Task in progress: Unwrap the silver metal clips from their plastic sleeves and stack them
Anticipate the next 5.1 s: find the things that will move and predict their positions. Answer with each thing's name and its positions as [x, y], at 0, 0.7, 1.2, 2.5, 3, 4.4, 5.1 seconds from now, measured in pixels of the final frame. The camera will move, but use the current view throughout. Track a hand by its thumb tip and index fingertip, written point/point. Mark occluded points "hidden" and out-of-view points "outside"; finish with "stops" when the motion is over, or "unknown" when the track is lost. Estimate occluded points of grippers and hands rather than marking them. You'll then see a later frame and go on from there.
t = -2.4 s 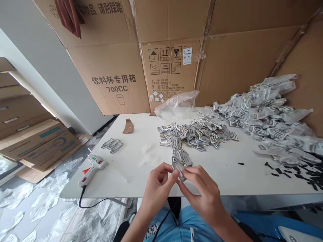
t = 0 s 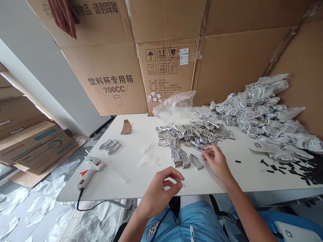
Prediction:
silver arched open-frame clip: hidden [198, 146] [198, 149] [181, 169] [180, 171] [178, 178] [176, 175]
left hand: [184, 183]/[183, 183] [183, 180]/[181, 180] [179, 175]/[178, 176] [177, 172]/[177, 173] [174, 171]/[176, 171] [179, 177]/[178, 175] [176, 172]/[174, 176]
right hand: [202, 150]/[205, 151] [198, 153]/[195, 145] [199, 152]/[197, 149] [192, 172]/[189, 180] [189, 174]/[186, 183] [190, 178]/[186, 182] [197, 167]/[193, 165]

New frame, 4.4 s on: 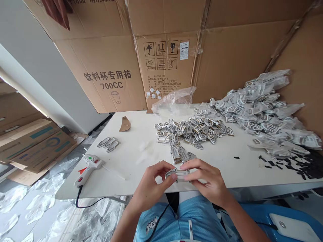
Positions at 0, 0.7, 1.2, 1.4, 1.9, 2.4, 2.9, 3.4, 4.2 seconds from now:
right hand: [190, 175]/[186, 179] [196, 164]/[192, 162] [199, 162]/[198, 161] [204, 160]/[206, 163] [198, 165]/[193, 164] [201, 161]/[198, 161] [199, 162]/[198, 166] [197, 163]/[196, 167] [207, 151]/[206, 152]

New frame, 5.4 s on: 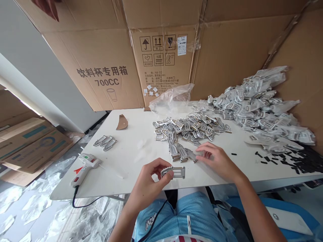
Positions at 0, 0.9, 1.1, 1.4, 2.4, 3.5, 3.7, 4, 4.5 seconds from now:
silver arched clip: [191, 155] [192, 155] [192, 155] [192, 152] [221, 134] [194, 153] [194, 153] [204, 138] [226, 132]
right hand: [197, 156]/[197, 155] [194, 162]/[194, 160] [193, 160]/[194, 160] [195, 156]/[195, 156] [225, 139]/[224, 137] [199, 157]/[202, 156] [198, 157]/[200, 158] [210, 144]/[211, 144] [229, 137]/[228, 135]

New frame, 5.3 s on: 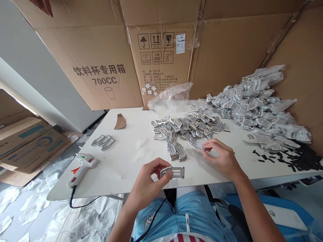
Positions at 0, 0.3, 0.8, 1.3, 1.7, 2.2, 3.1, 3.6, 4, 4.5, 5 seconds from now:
silver arched clip: [198, 146] [191, 154] [191, 154] [192, 154] [192, 154] [189, 154] stops
silver arched open-frame clip: [173, 173] [172, 172] [172, 172] [173, 172] [172, 172] [173, 172] [175, 176] [195, 149] [191, 158] [190, 159] [190, 154]
left hand: [173, 170]/[172, 172] [173, 169]/[172, 172] [174, 170]/[172, 172] [174, 169]/[172, 172] [173, 170]/[172, 172] [174, 170]/[172, 172] [176, 171]/[175, 171] [174, 167]/[172, 165] [174, 168]/[173, 168] stops
right hand: [201, 151]/[204, 151] [196, 157]/[198, 159] [196, 152]/[195, 153] [193, 157]/[193, 155] [193, 157]/[192, 155] [192, 154]/[189, 155] [183, 186]/[183, 181] [195, 155]/[198, 156] [188, 157]/[194, 160] [186, 160]/[193, 161] [189, 160]/[195, 158]

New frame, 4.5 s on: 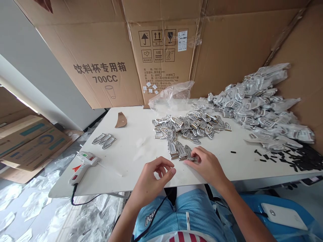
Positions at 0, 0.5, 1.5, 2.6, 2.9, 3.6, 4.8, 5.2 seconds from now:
silver arched open-frame clip: [191, 157] [191, 153] [188, 150] stops
silver arched slotted clip: hidden hidden [201, 148] [200, 149] [194, 150] [189, 156] [181, 170] [182, 169]
small clear plastic sleeve: hidden hidden hidden [143, 156] [146, 153] [159, 157] [166, 174] [166, 174]
left hand: [176, 168]/[175, 169] [175, 167]/[174, 169] [149, 162]/[149, 152] [150, 152]/[150, 153] [150, 149]/[147, 150] [162, 154]/[162, 158] [179, 174]/[172, 180] [180, 172]/[171, 177]
right hand: [187, 159]/[194, 160] [189, 158]/[196, 157] [200, 149]/[204, 149] [200, 152]/[203, 150] [197, 156]/[200, 154] [192, 162]/[195, 160] [185, 172]/[182, 168] [184, 167]/[181, 167]

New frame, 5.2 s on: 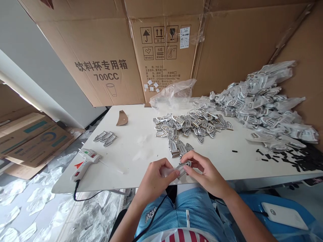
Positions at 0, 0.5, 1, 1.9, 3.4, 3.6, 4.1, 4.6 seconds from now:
silver arched slotted clip: [183, 167] [184, 168] [185, 168] [177, 160] [177, 163] [177, 161] [176, 160] [198, 140]
small clear plastic sleeve: [167, 172] [163, 167] [167, 169] [162, 166] [166, 173] [166, 174] [167, 174] [157, 160]
left hand: [181, 170]/[172, 175] [178, 161]/[170, 169] [181, 163]/[174, 171] [176, 160]/[167, 168] [182, 167]/[174, 175] [183, 169]/[177, 177] [185, 171]/[177, 177] [161, 150]/[157, 164]
right hand: [185, 165]/[182, 165] [189, 163]/[188, 162] [187, 165]/[187, 162] [183, 166]/[186, 160] [177, 175]/[180, 170] [179, 173]/[182, 172] [183, 167]/[183, 169] [200, 147]/[199, 145]

